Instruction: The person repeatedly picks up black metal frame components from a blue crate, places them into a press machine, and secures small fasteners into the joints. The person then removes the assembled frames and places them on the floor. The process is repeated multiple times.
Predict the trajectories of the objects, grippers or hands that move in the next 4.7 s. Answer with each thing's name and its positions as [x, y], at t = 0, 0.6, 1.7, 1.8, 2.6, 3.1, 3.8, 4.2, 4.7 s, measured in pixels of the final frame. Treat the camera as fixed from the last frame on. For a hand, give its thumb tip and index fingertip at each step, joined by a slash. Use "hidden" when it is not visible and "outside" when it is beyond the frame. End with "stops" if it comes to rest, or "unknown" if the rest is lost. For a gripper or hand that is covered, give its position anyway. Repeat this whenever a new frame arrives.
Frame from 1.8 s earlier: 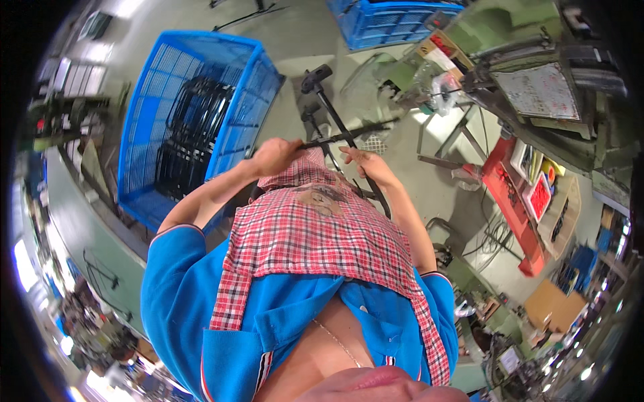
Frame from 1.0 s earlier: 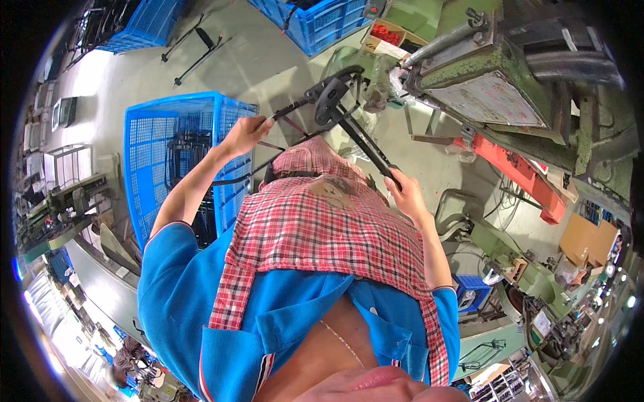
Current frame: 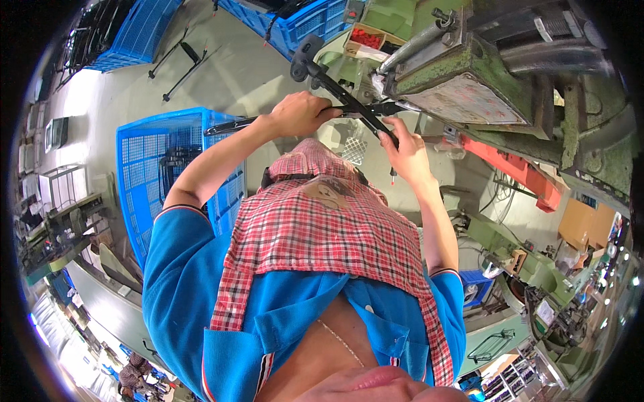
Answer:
black U-shaped metal tube frame: [302, 115] [308, 114] [319, 113] [322, 112] [340, 111] [312, 111] [317, 111] [315, 109] [323, 104]
black handle frame with plastic end brackets: [357, 109] [358, 99] [356, 110] [358, 111] [361, 111] [358, 109] [368, 115] [383, 115] [385, 114]
left hand: [336, 113]/[324, 114] [351, 105]/[342, 105] [392, 58]/[393, 57] [395, 60]/[396, 58] [401, 55]/[403, 53] [382, 98]/[375, 98] [343, 102]/[346, 89] [366, 97]/[362, 84] [370, 98]/[370, 85]
right hand: [381, 136]/[386, 123] [382, 125]/[388, 106] [379, 133]/[388, 106] [379, 133]/[388, 107] [379, 136]/[386, 112] [373, 126]/[380, 99] [384, 137]/[391, 130] [394, 139]/[396, 140] [397, 144]/[398, 143]

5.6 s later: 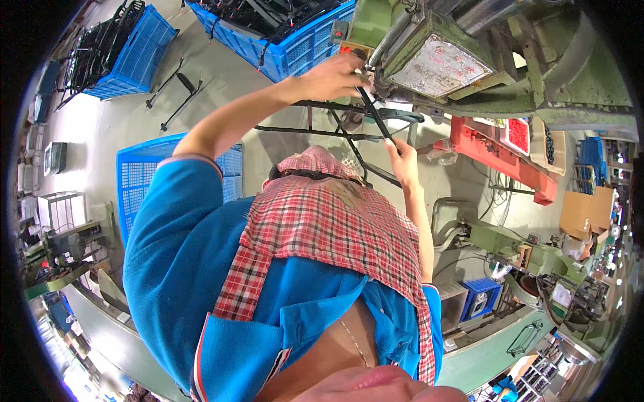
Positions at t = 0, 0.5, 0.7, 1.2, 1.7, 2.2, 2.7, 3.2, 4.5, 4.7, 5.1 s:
black U-shaped metal tube frame: [322, 116] [315, 121] [311, 120] [316, 132] [321, 131] [309, 134] [320, 125] [316, 120] [311, 125] [312, 126] [299, 121]
small red plastic washer: hidden hidden hidden hidden hidden hidden hidden hidden [293, 116] [292, 117] [321, 114]
left hand: [354, 95]/[361, 84] [307, 126]/[295, 120] [305, 124]/[293, 117] [308, 139]/[295, 135] [312, 137]/[304, 138] [318, 110]/[312, 110] [352, 62]/[355, 62] [356, 51]/[355, 49] [295, 118]/[289, 114] [293, 118]/[288, 114] [355, 119]/[351, 109]
right hand: [387, 142]/[389, 144] [385, 148]/[386, 147] [387, 147]/[388, 149] [384, 149]/[388, 154] [387, 150]/[391, 150] [388, 151]/[391, 152] [386, 152]/[390, 145] [380, 144]/[383, 141] [380, 139]/[383, 131] stops

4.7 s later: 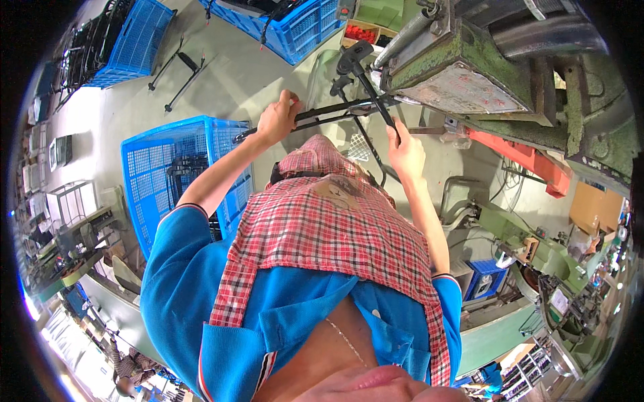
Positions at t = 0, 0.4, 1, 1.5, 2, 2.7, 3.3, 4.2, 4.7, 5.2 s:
black U-shaped metal tube frame: [317, 114] [303, 110] [301, 105] [320, 107] [322, 111] [330, 114] [440, 249] [506, 204] [511, 233] [514, 238]
black handle frame with plastic end brackets: [375, 100] [376, 101] [384, 114] [384, 115] [384, 111] [385, 119] [483, 273] [492, 264] [503, 272] [513, 272]
small red plastic washer: [296, 104] [327, 100] [379, 98] [379, 99] [380, 101] [382, 109] [484, 249] hidden hidden hidden
left hand: [298, 104]/[292, 100] [363, 110]/[358, 99] [386, 110]/[380, 96] [306, 110]/[309, 101] [307, 116]/[310, 108] [302, 125]/[306, 114] [418, 233]/[416, 225] [464, 231]/[456, 232] [517, 250]/[525, 254] [524, 254]/[528, 252]
right hand: [390, 128]/[393, 119] [390, 129]/[394, 119] [390, 130]/[393, 122] [390, 129]/[393, 123] [392, 129]/[395, 124] [394, 142]/[395, 134] [475, 297]/[484, 296] [505, 275]/[513, 277] [502, 269]/[511, 268] [509, 272]/[515, 270]

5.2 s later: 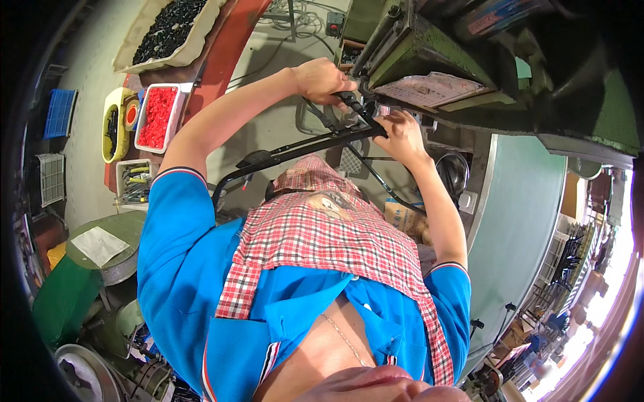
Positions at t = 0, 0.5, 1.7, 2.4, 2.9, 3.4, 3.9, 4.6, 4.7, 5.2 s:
black U-shaped metal tube frame: [302, 148] [299, 144] [323, 145] [307, 127] [283, 128] [283, 112] [278, 112] [319, 115] stops
left hand: [341, 111]/[345, 88] [346, 106]/[340, 85] [362, 68]/[367, 69] [363, 106]/[360, 102] [338, 125]/[352, 95] [339, 107]/[352, 97] [341, 102]/[354, 94] [320, 115]/[319, 107] [320, 115]/[319, 109] [319, 117]/[317, 112]
right hand: [378, 137]/[378, 118] [379, 131]/[376, 112] [388, 139]/[383, 128] [370, 125]/[373, 114] [365, 124]/[372, 108] [369, 114]/[371, 100] [368, 109]/[368, 97] [387, 149]/[395, 141] [389, 151]/[396, 145] [390, 147]/[395, 147]

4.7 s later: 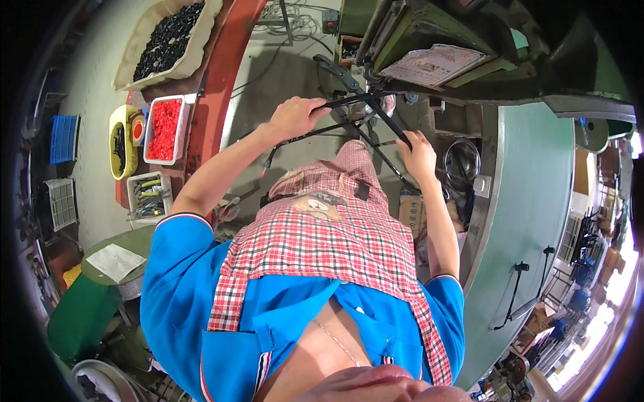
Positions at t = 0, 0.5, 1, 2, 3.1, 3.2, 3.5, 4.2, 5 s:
black U-shaped metal tube frame: [327, 111] [328, 110] [339, 113] [604, 214] [537, 125] stops
black handle frame with plastic end brackets: [384, 119] [385, 120] [387, 130] [595, 233] hidden hidden hidden hidden hidden
left hand: [327, 111]/[324, 105] [326, 113]/[323, 109] [323, 122]/[319, 117] [580, 139]/[592, 135] [293, 172]/[293, 167] [294, 170]/[294, 165] [304, 165]/[306, 162] [308, 164]/[308, 163] [304, 180]/[302, 176]
right hand: [399, 141]/[405, 134] [399, 136]/[404, 136] [401, 153]/[407, 150] [584, 230]/[594, 227] [379, 102]/[380, 100] [379, 101]/[380, 99] [376, 101]/[379, 97] [377, 95]/[375, 102] [373, 102]/[373, 94]

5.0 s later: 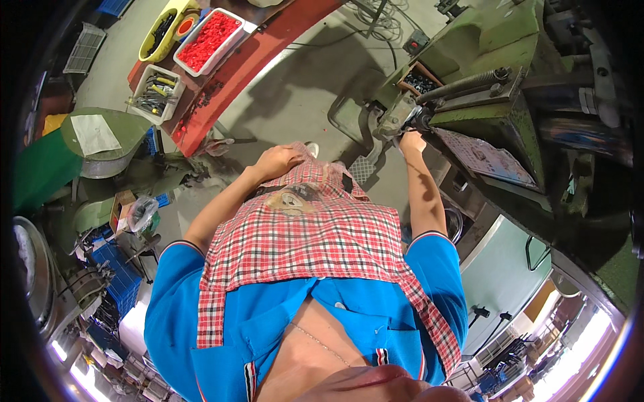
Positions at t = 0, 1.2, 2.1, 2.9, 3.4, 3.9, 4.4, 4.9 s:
black handle frame with plastic end brackets: [485, 328] [485, 328] [485, 328] [485, 328] [485, 328] [499, 321] [507, 317] [240, 366]
left hand: [302, 162]/[302, 157] [341, 159]/[340, 149] [128, 250]/[129, 249] [124, 253]/[126, 251] [145, 232]/[144, 236] [263, 219]/[263, 218] [273, 258]/[271, 256] [250, 299]/[249, 295]
right hand: [404, 133]/[409, 126] [359, 150]/[356, 148] [239, 188]/[239, 186] [250, 197]/[248, 196] [336, 215]/[335, 210] [485, 295]/[491, 303] [489, 302]/[485, 308] [316, 305]/[330, 301]

